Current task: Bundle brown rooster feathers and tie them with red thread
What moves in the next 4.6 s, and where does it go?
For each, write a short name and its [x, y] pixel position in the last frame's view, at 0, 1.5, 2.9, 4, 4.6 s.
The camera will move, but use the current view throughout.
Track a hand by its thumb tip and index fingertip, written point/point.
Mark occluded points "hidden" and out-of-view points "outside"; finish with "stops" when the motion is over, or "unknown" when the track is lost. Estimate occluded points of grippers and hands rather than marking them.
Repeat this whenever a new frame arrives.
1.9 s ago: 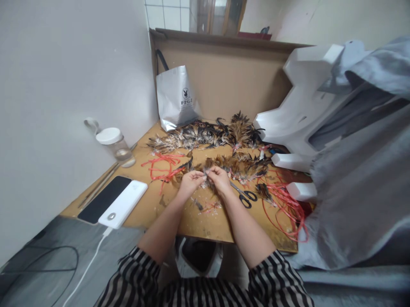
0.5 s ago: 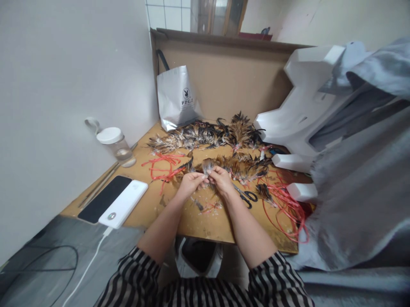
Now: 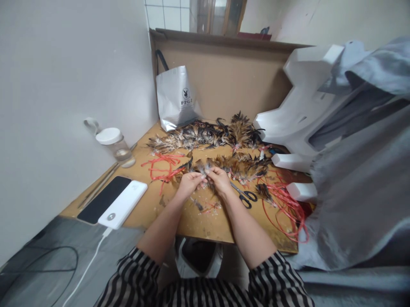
small bunch of brown rooster feathers: [204, 167] [203, 166] [203, 167] [162, 151] [163, 155]
left hand: [205, 176]/[206, 179] [204, 177]/[205, 178] [207, 179]/[207, 178] [169, 158]/[169, 158] [169, 161]/[170, 161]
right hand: [207, 171]/[209, 174] [204, 173]/[205, 174] [205, 173]/[209, 178] [205, 173]/[204, 173] [184, 188]/[183, 190]

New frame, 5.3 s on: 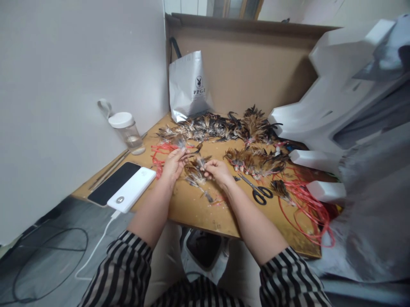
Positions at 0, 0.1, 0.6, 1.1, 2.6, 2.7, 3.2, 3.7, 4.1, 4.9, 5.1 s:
small bunch of brown rooster feathers: [180, 142] [181, 143] [198, 153] [203, 155] [202, 156] [202, 156] [201, 153] [203, 155] [195, 151] [184, 143] [189, 146]
left hand: [186, 151]/[186, 151] [188, 152]/[188, 152] [199, 161]/[201, 161] [202, 164]/[204, 165] [205, 166]/[205, 168] [205, 166]/[205, 168] [203, 163]/[203, 164] [205, 167]/[205, 167] [198, 159]/[198, 160] [190, 153]/[189, 153] [193, 155]/[193, 156]

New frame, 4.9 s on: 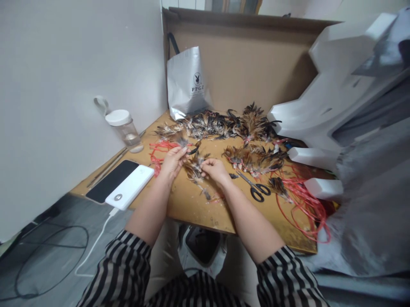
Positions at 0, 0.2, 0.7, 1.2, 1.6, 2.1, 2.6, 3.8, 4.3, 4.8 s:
small bunch of brown rooster feathers: [182, 141] [187, 143] [194, 147] [196, 148] [200, 151] [208, 154] [193, 146] [198, 152] stops
left hand: [188, 150]/[187, 150] [191, 152]/[191, 153] [196, 156]/[197, 156] [199, 160]/[199, 159] [201, 162]/[201, 161] [206, 165]/[204, 165] [195, 155]/[194, 156] [201, 159]/[202, 160] [202, 162]/[202, 162] [203, 163]/[203, 163]
right hand: [200, 166]/[201, 168] [204, 163]/[207, 161] [210, 159]/[211, 156] [205, 160]/[207, 159] [206, 162]/[207, 158] [203, 162]/[208, 159] [204, 160]/[204, 160] [204, 159]/[207, 162] stops

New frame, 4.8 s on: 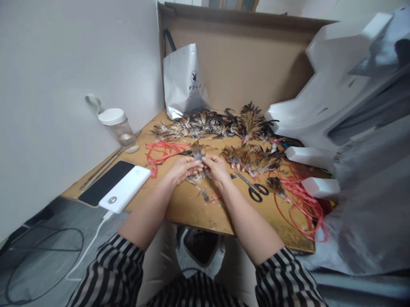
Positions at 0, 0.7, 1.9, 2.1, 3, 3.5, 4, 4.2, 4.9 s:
small bunch of brown rooster feathers: [197, 152] [197, 153] [194, 150] [199, 151] [178, 140] [180, 141] [191, 148] [194, 149] [198, 150]
left hand: [200, 163]/[200, 163] [202, 165]/[202, 167] [200, 161]/[200, 163] [203, 163]/[203, 165] [184, 149]/[183, 149] [186, 149]/[186, 151] [197, 156]/[199, 158] [200, 159]/[201, 161] [204, 162]/[203, 164]
right hand: [203, 157]/[206, 161] [201, 159]/[205, 164] [199, 162]/[199, 161] [202, 160]/[201, 163] [192, 179]/[191, 181] [194, 179]/[193, 182] [209, 156]/[210, 160] [208, 156]/[209, 160] [205, 157]/[206, 159]

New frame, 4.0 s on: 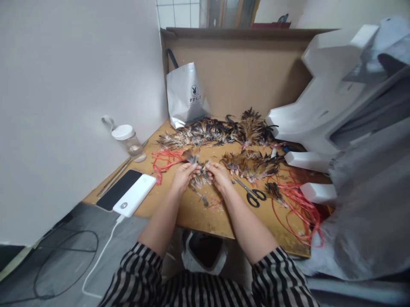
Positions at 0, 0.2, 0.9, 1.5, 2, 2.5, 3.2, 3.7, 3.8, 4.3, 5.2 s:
small bunch of brown rooster feathers: [191, 158] [194, 159] [197, 160] [194, 160] [198, 162] [194, 160] [198, 160] [183, 156] [179, 156] [178, 156] [189, 161]
left hand: [197, 166]/[198, 166] [199, 168]/[200, 169] [203, 171]/[202, 172] [199, 169]/[200, 170] [203, 173]/[204, 172] [200, 169]/[201, 169] [203, 172]/[204, 172] [190, 163]/[190, 164] [187, 162]/[187, 163] [184, 163]/[184, 163] [194, 170]/[195, 169]
right hand: [207, 165]/[209, 168] [205, 166]/[207, 168] [203, 166]/[204, 168] [205, 167]/[206, 168] [208, 163]/[210, 164] [204, 166]/[204, 168] [203, 167]/[204, 168] [203, 169]/[202, 169] [203, 170]/[202, 171] [196, 181]/[197, 181] [202, 169]/[204, 171]

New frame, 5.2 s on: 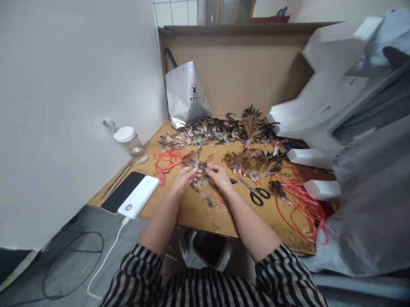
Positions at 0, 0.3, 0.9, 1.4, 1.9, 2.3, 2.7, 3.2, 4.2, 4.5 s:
right hand: [205, 170]/[207, 171] [205, 168]/[206, 170] [203, 170]/[204, 171] [201, 175]/[202, 176] [201, 180]/[201, 181] [206, 169]/[207, 171] [207, 166]/[208, 168] [205, 168]/[207, 169] [203, 170]/[206, 172] [203, 170]/[204, 172]

